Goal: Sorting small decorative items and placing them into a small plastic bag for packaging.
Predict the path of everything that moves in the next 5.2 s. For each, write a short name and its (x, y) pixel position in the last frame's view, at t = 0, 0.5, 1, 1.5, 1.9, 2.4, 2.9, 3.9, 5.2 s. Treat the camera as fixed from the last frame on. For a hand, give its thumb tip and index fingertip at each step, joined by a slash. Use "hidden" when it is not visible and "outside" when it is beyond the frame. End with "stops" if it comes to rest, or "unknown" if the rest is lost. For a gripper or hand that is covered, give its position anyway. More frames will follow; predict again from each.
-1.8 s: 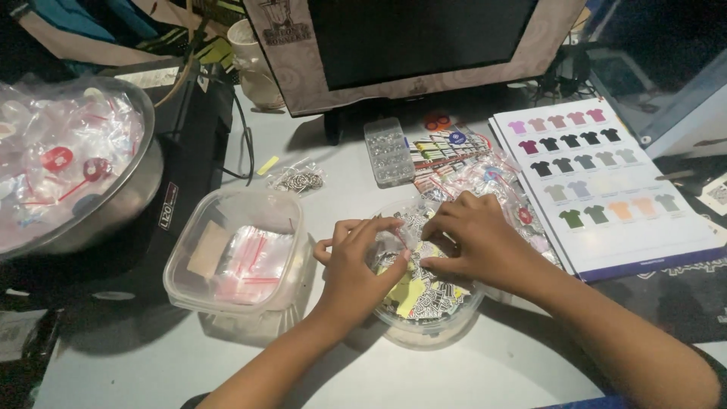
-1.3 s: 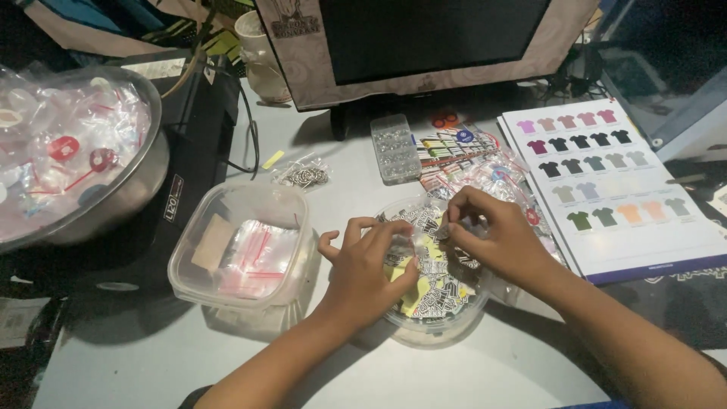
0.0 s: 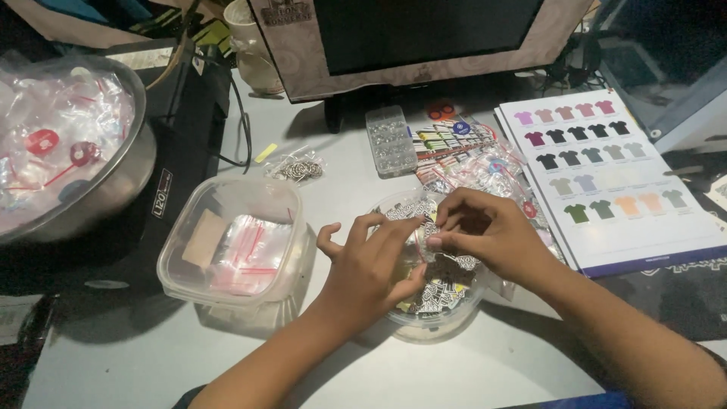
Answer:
small clear zip bag with stickers inside: (411, 250) (413, 253) (413, 253) (414, 255) (420, 256) (427, 259) (426, 261) (419, 243) (411, 233)
left hand: (421, 263)/(421, 221) (421, 267)/(422, 226) (420, 266)/(418, 229) (424, 268)/(421, 227) (428, 270)/(429, 225) (435, 267)/(434, 226) (435, 270)/(431, 226) (413, 243)/(415, 233) (400, 235)/(402, 221)
right hand: (430, 242)/(435, 222) (434, 250)/(431, 239) (433, 255)/(429, 238) (423, 248)/(418, 221) (424, 255)/(417, 228) (429, 253)/(421, 238) (427, 251)/(427, 243) (435, 241)/(428, 230) (427, 246)/(428, 231)

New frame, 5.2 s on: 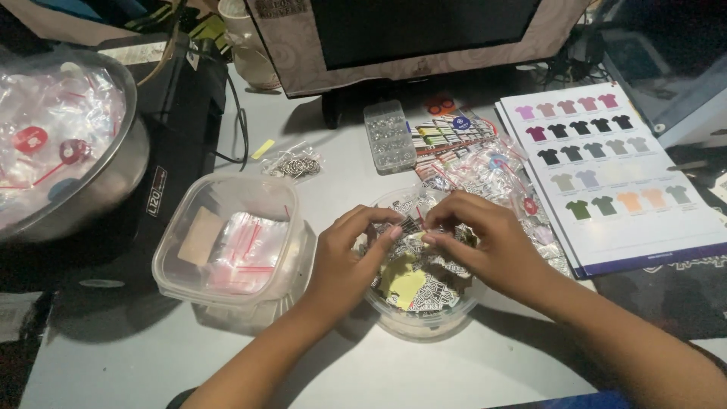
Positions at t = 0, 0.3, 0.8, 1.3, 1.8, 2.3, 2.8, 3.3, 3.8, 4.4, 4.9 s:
small clear zip bag with stickers inside: (409, 231) (411, 228) (407, 230) (409, 238) (409, 230) (397, 235) (394, 232) (394, 231) (401, 243) (402, 243) (412, 250)
black-and-white logo sticker: hidden hidden hidden hidden hidden hidden hidden hidden (433, 219) (442, 203) (427, 231)
left hand: (398, 232)/(400, 218) (400, 231)/(402, 220) (405, 242)/(407, 224) (414, 253)/(416, 230) (408, 241)/(402, 220) (421, 258)/(397, 206) (421, 256)/(401, 206) (416, 249)/(397, 212) (422, 261)/(409, 225) (418, 259)/(405, 223) (430, 270)/(413, 234)
right hand: (426, 243)/(427, 228) (427, 244)/(433, 237) (426, 240)/(424, 236) (424, 247)/(414, 252) (429, 229)/(427, 226) (424, 239)/(410, 224) (424, 245)/(408, 229) (437, 226)/(424, 213) (444, 230)/(444, 218) (440, 214)/(441, 203) (429, 237)/(434, 222)

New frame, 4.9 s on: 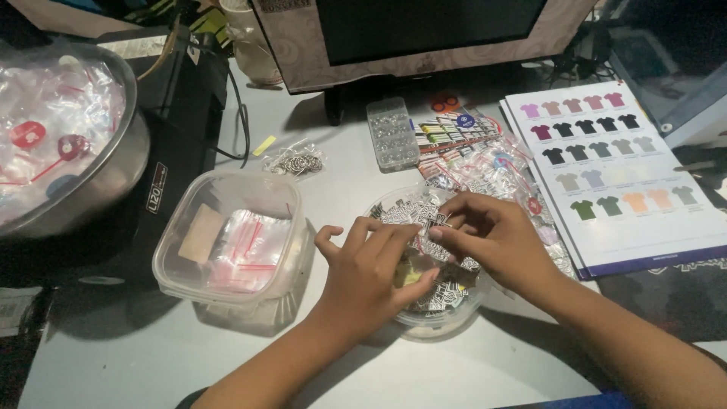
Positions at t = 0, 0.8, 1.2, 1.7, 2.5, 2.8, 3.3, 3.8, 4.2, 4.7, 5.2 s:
small clear zip bag with stickers inside: (416, 250) (425, 261) (430, 260) (431, 260) (421, 241) (421, 239) (426, 240) (423, 247) stops
black-and-white logo sticker: (432, 231) (437, 245) (439, 248) (440, 249) hidden hidden hidden hidden hidden hidden hidden
left hand: (435, 271)/(418, 233) (441, 264)/(422, 239) (439, 262)/(424, 238) (438, 259)/(427, 235) (409, 239)/(409, 218) (406, 237)/(404, 221) (415, 246)/(410, 228) (409, 239)/(405, 230) (409, 241)/(404, 230) stops
right hand: (433, 237)/(438, 221) (428, 255)/(421, 244) (428, 260)/(425, 245) (429, 260)/(431, 253) (439, 248)/(437, 239) (443, 241)/(430, 235) (445, 242)/(441, 233) (434, 257)/(433, 245) (438, 250)/(435, 243) (439, 245)/(429, 239) (440, 249)/(436, 244)

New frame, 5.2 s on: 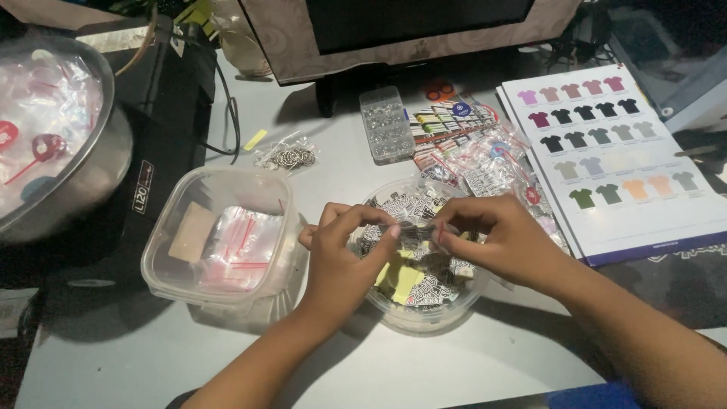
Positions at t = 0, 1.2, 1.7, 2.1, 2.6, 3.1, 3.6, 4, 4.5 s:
small clear zip bag with stickers inside: (415, 236) (416, 248) (406, 242) (400, 231) (392, 227) (391, 229) (401, 239) (411, 247) (421, 255)
black-and-white logo sticker: hidden hidden hidden hidden (430, 239) (448, 206) (434, 220) (429, 228) (433, 240)
left hand: (398, 232)/(392, 225) (433, 254)/(420, 236) (418, 259)/(405, 216) (418, 255)/(404, 201) (405, 249)/(393, 193) (404, 248)/(391, 205) (413, 256)/(402, 216) (425, 263)/(412, 223) (441, 267)/(415, 231)
right hand: (435, 242)/(430, 238) (426, 249)/(419, 228) (433, 224)/(431, 214) (430, 253)/(426, 233) (433, 253)/(435, 240) (457, 210)/(460, 201) (433, 231)/(434, 205) (428, 252)/(421, 216) (421, 250)/(433, 250)

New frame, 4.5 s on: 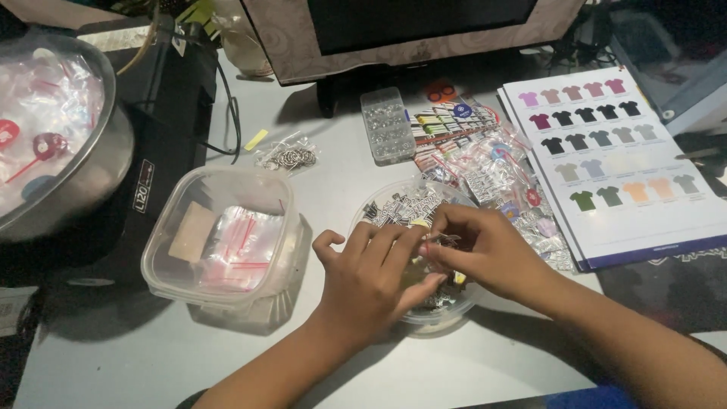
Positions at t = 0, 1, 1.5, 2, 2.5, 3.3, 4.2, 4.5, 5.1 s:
small clear zip bag with stickers inside: (421, 257) (420, 250) (417, 243) (418, 233) (416, 237) (418, 244) (419, 214) (493, 170) (484, 176)
left hand: (441, 269)/(416, 232) (413, 248)/(413, 239) (407, 239)/(410, 227) (401, 239)/(396, 201) (404, 238)/(404, 213) (419, 254)/(421, 229) (398, 229)/(403, 218) (392, 229)/(387, 205) (343, 258)/(345, 246)
right hand: (421, 251)/(433, 251) (426, 252)/(434, 251) (431, 257)/(432, 247) (435, 243)/(439, 241) (431, 242)/(427, 233) (435, 243)/(442, 238) (449, 216)/(446, 210) (513, 146)/(507, 150) (510, 168)/(539, 134)

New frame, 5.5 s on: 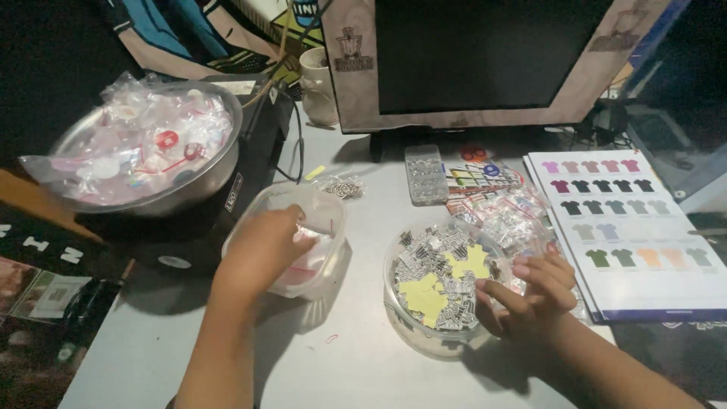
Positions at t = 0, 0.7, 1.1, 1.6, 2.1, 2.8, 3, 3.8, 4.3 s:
small empty clear zip bag with red seal: (304, 241) (308, 226) (429, 255) (455, 284) (455, 305) (451, 303) (452, 304) (449, 291) hidden
left hand: (308, 242)/(296, 233) (326, 211)/(292, 231) (422, 264)/(419, 259) (459, 298)/(441, 283) (451, 307)/(442, 318) (446, 305)/(434, 310) (445, 305)/(434, 316) (449, 289)/(446, 277) (254, 253)/(268, 255)
right hand: (480, 283)/(489, 281) (486, 273)/(486, 269) (455, 288)/(457, 260) (454, 276)/(461, 281) (453, 296)/(458, 304) (447, 307)/(464, 313) (450, 310)/(466, 315) (458, 286)/(461, 293) (471, 276)/(467, 262)

